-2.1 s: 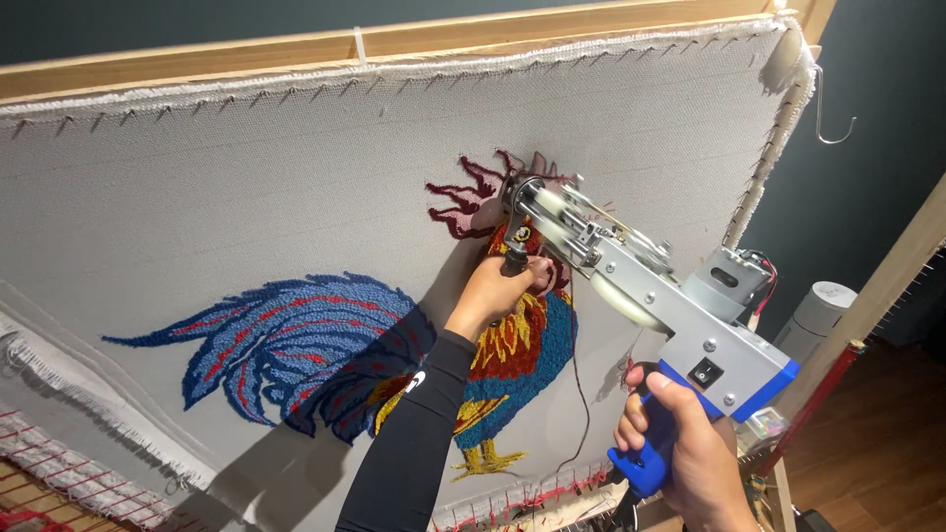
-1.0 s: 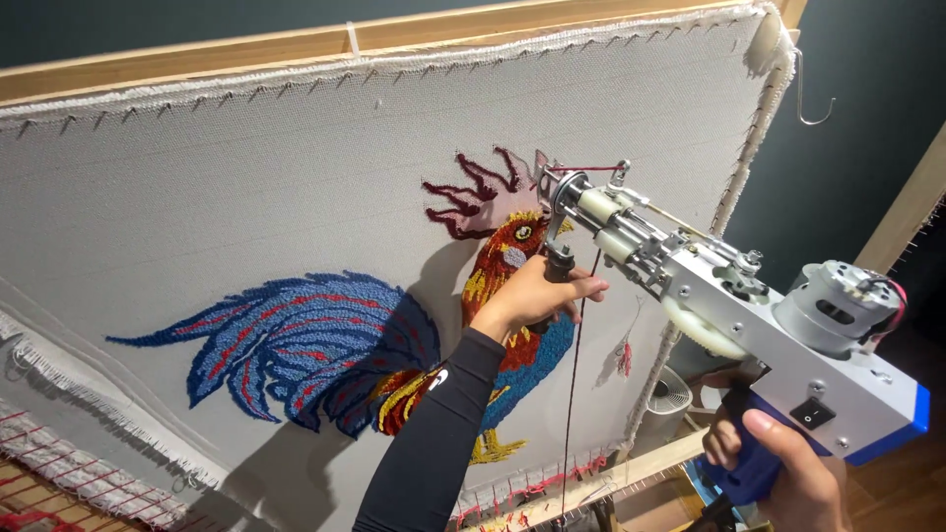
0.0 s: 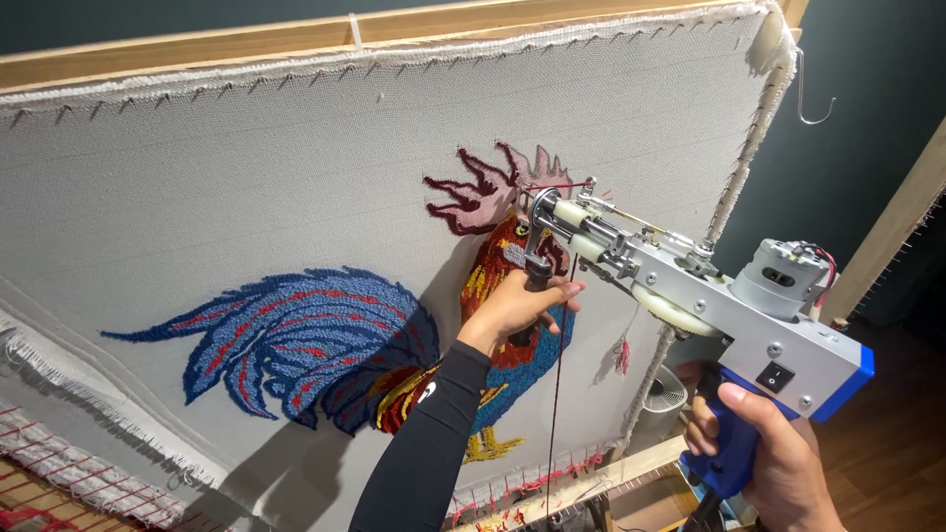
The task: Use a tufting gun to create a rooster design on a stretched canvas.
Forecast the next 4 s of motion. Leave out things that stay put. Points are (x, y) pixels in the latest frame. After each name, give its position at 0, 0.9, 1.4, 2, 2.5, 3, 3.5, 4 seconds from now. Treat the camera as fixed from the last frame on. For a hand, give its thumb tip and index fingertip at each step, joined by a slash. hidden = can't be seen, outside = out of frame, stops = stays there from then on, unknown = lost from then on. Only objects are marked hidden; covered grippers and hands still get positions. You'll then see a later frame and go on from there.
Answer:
silver and blue tufting gun: (704, 307) (653, 280) (656, 283) (703, 305) (710, 315) (690, 303) (739, 320) (724, 316)
left hand: (574, 286)/(578, 287) (541, 254)/(543, 258) (551, 248)/(554, 247) (580, 268)/(588, 274) (581, 290)/(582, 288) (563, 283)/(565, 279) (523, 208)/(511, 192) (513, 199)/(502, 184)
right hand: (732, 387)/(701, 379) (674, 351)/(638, 358) (666, 358)/(640, 362) (726, 391)/(690, 370) (736, 400)/(711, 380) (715, 384)/(669, 373) (767, 411)/(713, 387) (755, 408)/(709, 386)

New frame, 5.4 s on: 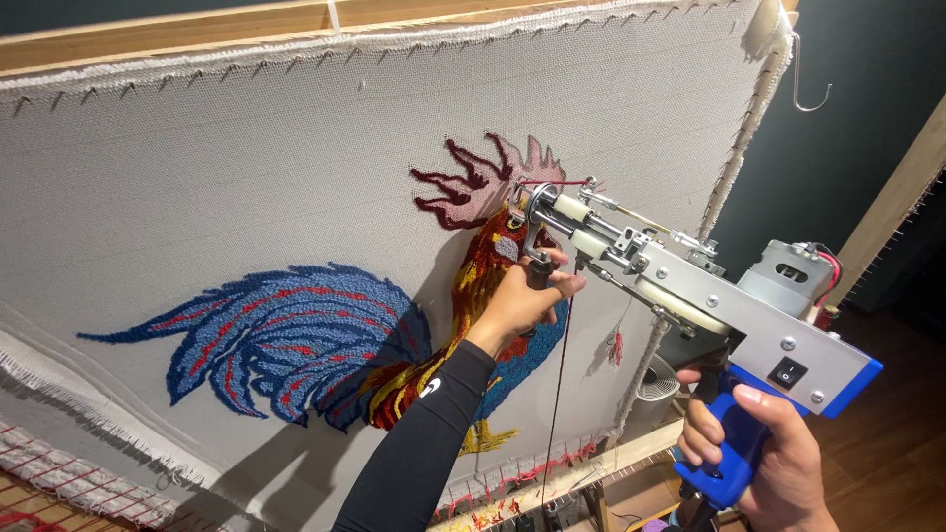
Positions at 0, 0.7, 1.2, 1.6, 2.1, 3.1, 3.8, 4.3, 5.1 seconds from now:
silver and blue tufting gun: (712, 301) (690, 287) (691, 287) (646, 268) (647, 270) (685, 295) (738, 301) (730, 290) (688, 263)
left hand: (580, 281)/(569, 262) (571, 268)/(566, 252) (567, 277)/(568, 284) (528, 253)/(528, 257) (510, 246)/(496, 254) (577, 260)/(572, 253) (606, 265)/(607, 259) (602, 260)/(601, 254) (584, 238)/(582, 238)
right hand: (745, 390)/(682, 375) (721, 376)/(664, 367) (723, 378)/(663, 366) (656, 351)/(611, 346) (653, 347)/(621, 356) (696, 387)/(686, 379) (761, 394)/(722, 373) (754, 376)/(712, 360) (706, 351)/(695, 334)

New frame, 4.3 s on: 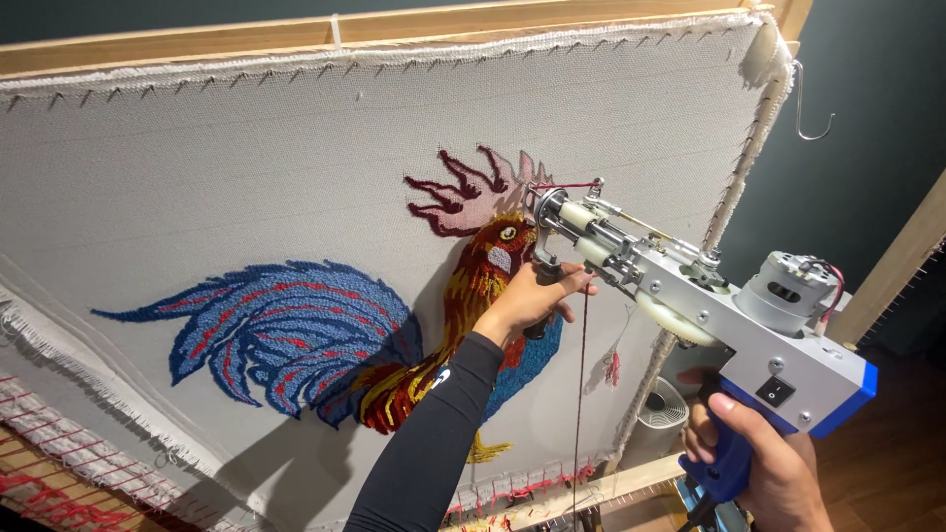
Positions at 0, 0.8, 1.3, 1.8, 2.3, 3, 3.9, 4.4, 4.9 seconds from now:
silver and blue tufting gun: (707, 312) (667, 283) (635, 283) (648, 286) (718, 340) (723, 325) (604, 325) (609, 319) (681, 311)
dark red yarn strand: (581, 384) (581, 384) (581, 384) (581, 384) (581, 384) (581, 414) (700, 127) (568, 460) hidden
left hand: (584, 275)/(588, 270) (569, 253)/(570, 253) (553, 247)/(551, 250) (562, 253)/(563, 255) (601, 286)/(600, 290) (574, 303)/(577, 299) (476, 332)/(482, 337) (478, 320)/(486, 319) (537, 303)/(540, 297)
right hand: (721, 398)/(685, 381) (675, 370)/(669, 353) (652, 367)/(652, 349) (670, 387)/(673, 350) (750, 455)/(759, 414) (578, 453)/(576, 469) (884, 1)/(848, 41) (709, 381)/(677, 333) (717, 384)/(683, 366)

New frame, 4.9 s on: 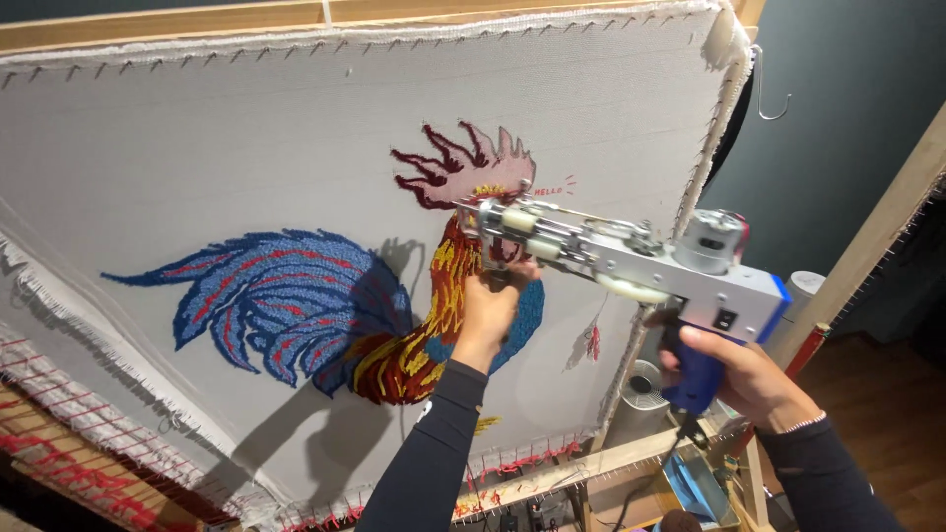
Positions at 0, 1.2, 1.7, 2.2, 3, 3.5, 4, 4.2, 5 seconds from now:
silver and blue tufting gun: (658, 273) (738, 291) (736, 293) (726, 290) (695, 267) (684, 260) (635, 253) (619, 254) (624, 254)
left hand: (529, 271)/(532, 266) (508, 168)/(492, 156) (517, 172)/(491, 147) (525, 197)/(515, 195) (576, 258)/(576, 259) (575, 258)/(574, 260) (556, 236)/(560, 239) (553, 234)/(556, 234) (553, 229)/(555, 224)
right hand: (688, 334)/(662, 325) (754, 355)/(718, 347) (756, 359)/(720, 350) (746, 354)/(711, 347) (707, 325)/(684, 321) (697, 319)/(677, 316) (639, 318)/(645, 323) (622, 321)/(629, 299) (622, 324)/(627, 311)

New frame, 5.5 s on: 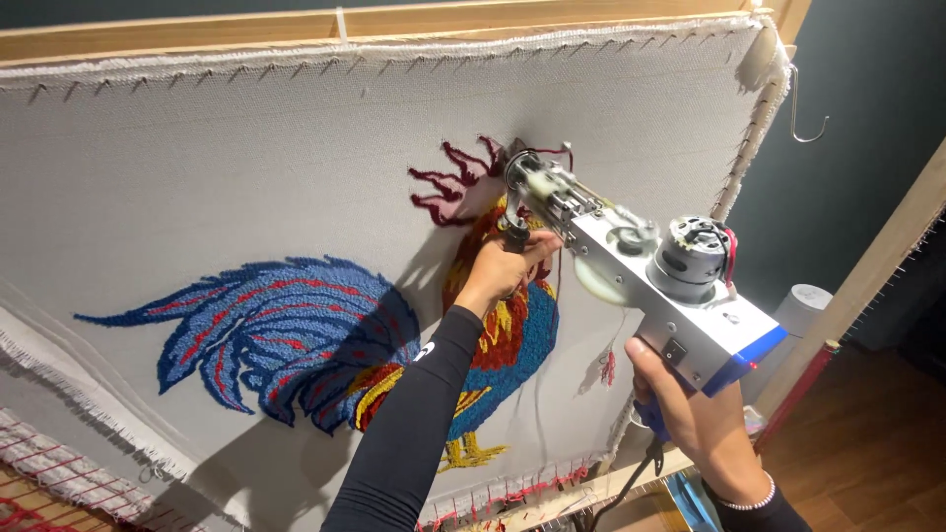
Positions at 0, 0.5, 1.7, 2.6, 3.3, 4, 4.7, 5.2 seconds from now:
silver and blue tufting gun: (639, 278) (622, 269) (601, 254) (615, 247) (611, 240) (769, 280) (744, 300) (742, 306)
left hand: (556, 243)/(560, 241) (551, 235)/(550, 235) (541, 229)/(541, 217) (546, 215)/(532, 249) (538, 209)/(525, 244) (610, 242)/(579, 264) (515, 195)/(498, 192) (518, 202)/(515, 206)
right hand: (630, 348)/(636, 367) (625, 354)/(627, 330) (623, 352)/(628, 325) (645, 350)/(652, 303) (667, 336)/(665, 283) (780, 351)/(754, 322) (766, 384)/(721, 358) (765, 382)/(719, 359)

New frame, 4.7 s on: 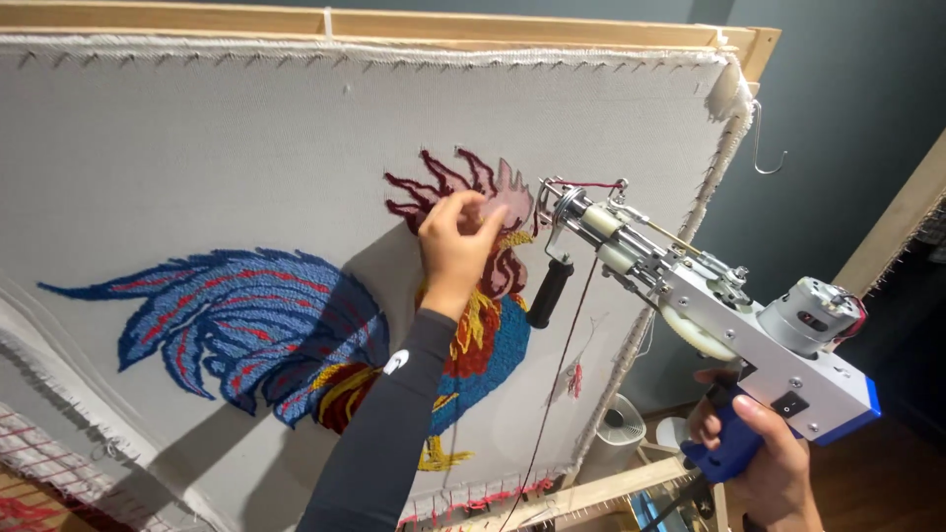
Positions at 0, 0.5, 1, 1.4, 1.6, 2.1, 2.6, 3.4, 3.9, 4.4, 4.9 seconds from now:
silver and blue tufting gun: (724, 322) (722, 328) (703, 325) (701, 317) (702, 316) (703, 317) (697, 311) (696, 314) (701, 314) (685, 301) (645, 288)
left hand: (508, 210)/(492, 206) (510, 218)/(507, 221) (579, 301)/(582, 295) (573, 310)/(565, 310) (579, 306)/(573, 306) (577, 293)/(578, 297) (572, 299)/(577, 305) (573, 296)/(576, 300) (578, 302)/(576, 307) (577, 283)/(571, 285) (564, 266)/(563, 259)
right hand: (743, 406)/(701, 379) (742, 403)/(699, 380) (729, 396)/(707, 365) (730, 392)/(704, 370) (728, 387)/(701, 367) (729, 387)/(706, 362) (727, 382)/(702, 361) (726, 384)/(705, 360) (728, 383)/(690, 375) (710, 369)/(682, 367) (653, 364)/(656, 366)

